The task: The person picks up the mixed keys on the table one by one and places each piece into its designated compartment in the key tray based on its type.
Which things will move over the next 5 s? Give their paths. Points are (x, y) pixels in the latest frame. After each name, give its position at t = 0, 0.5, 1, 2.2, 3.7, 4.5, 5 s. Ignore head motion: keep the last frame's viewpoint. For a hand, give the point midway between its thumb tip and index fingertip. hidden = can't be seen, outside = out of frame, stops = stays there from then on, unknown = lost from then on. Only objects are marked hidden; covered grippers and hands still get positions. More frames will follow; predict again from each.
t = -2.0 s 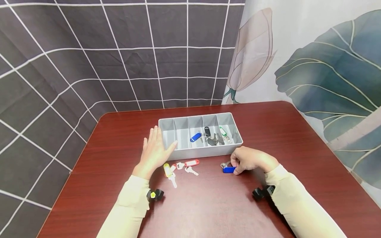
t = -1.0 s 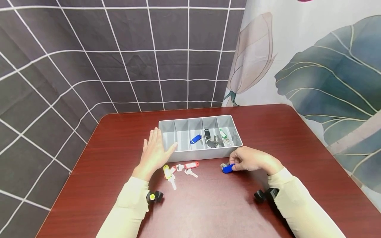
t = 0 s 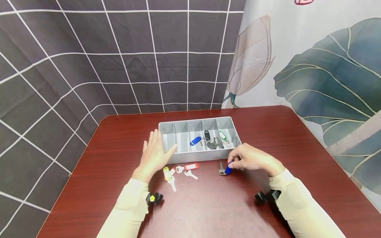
key with blue tag: (226, 170) (225, 171) (222, 166) (220, 154) (195, 125) (197, 129) (196, 137)
right hand: (233, 169) (232, 167) (229, 162) (226, 150) (199, 120) (199, 125) (204, 126)

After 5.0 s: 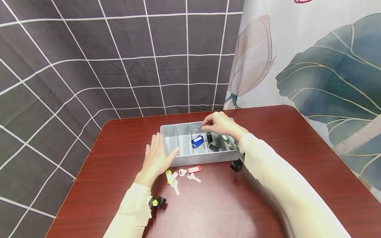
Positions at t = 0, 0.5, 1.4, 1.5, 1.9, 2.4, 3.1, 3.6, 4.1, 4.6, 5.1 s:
right hand: (205, 128) (230, 127) (231, 133) unknown

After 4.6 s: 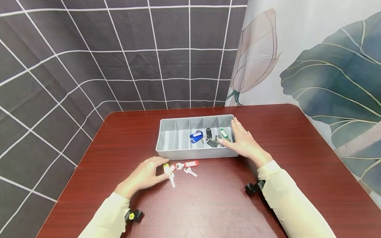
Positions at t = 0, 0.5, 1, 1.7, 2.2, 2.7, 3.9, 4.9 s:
key with yellow tag: (169, 173) (169, 173) (167, 174) (167, 173) (165, 174) (165, 172) (171, 163) (175, 156)
left hand: (171, 169) (170, 171) (166, 175) (163, 174) (163, 176) (165, 173) (170, 165) (175, 157)

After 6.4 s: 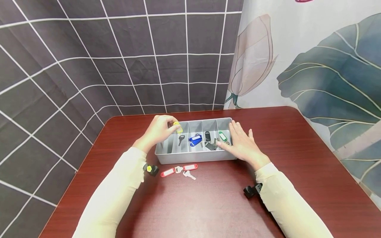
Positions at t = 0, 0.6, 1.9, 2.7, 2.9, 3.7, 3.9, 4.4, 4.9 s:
key with yellow tag: (179, 132) (182, 132) (184, 141) stops
left hand: (181, 126) (184, 128) (181, 128) (174, 145) (172, 154) (171, 168) (172, 169) (171, 171) (170, 175)

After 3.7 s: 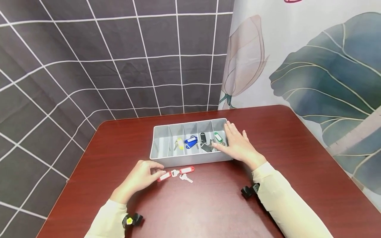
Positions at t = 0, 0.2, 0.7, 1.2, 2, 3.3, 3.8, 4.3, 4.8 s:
key with red tag: (167, 175) (167, 175) (168, 174) (168, 174) (167, 175) (167, 175) (166, 176) (164, 171) (160, 168)
left hand: (167, 172) (167, 173) (167, 175) (166, 178) (163, 181) (165, 178) (164, 175) (161, 169) (160, 165)

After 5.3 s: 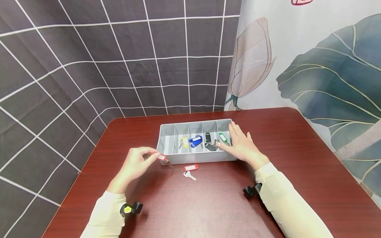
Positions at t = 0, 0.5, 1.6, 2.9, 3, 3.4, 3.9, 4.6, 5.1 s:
key with red tag: (164, 159) (163, 152) (162, 138) (164, 142) (164, 142) (164, 143) (164, 143) (166, 142) (168, 149)
left hand: (161, 155) (159, 149) (157, 132) (163, 136) stops

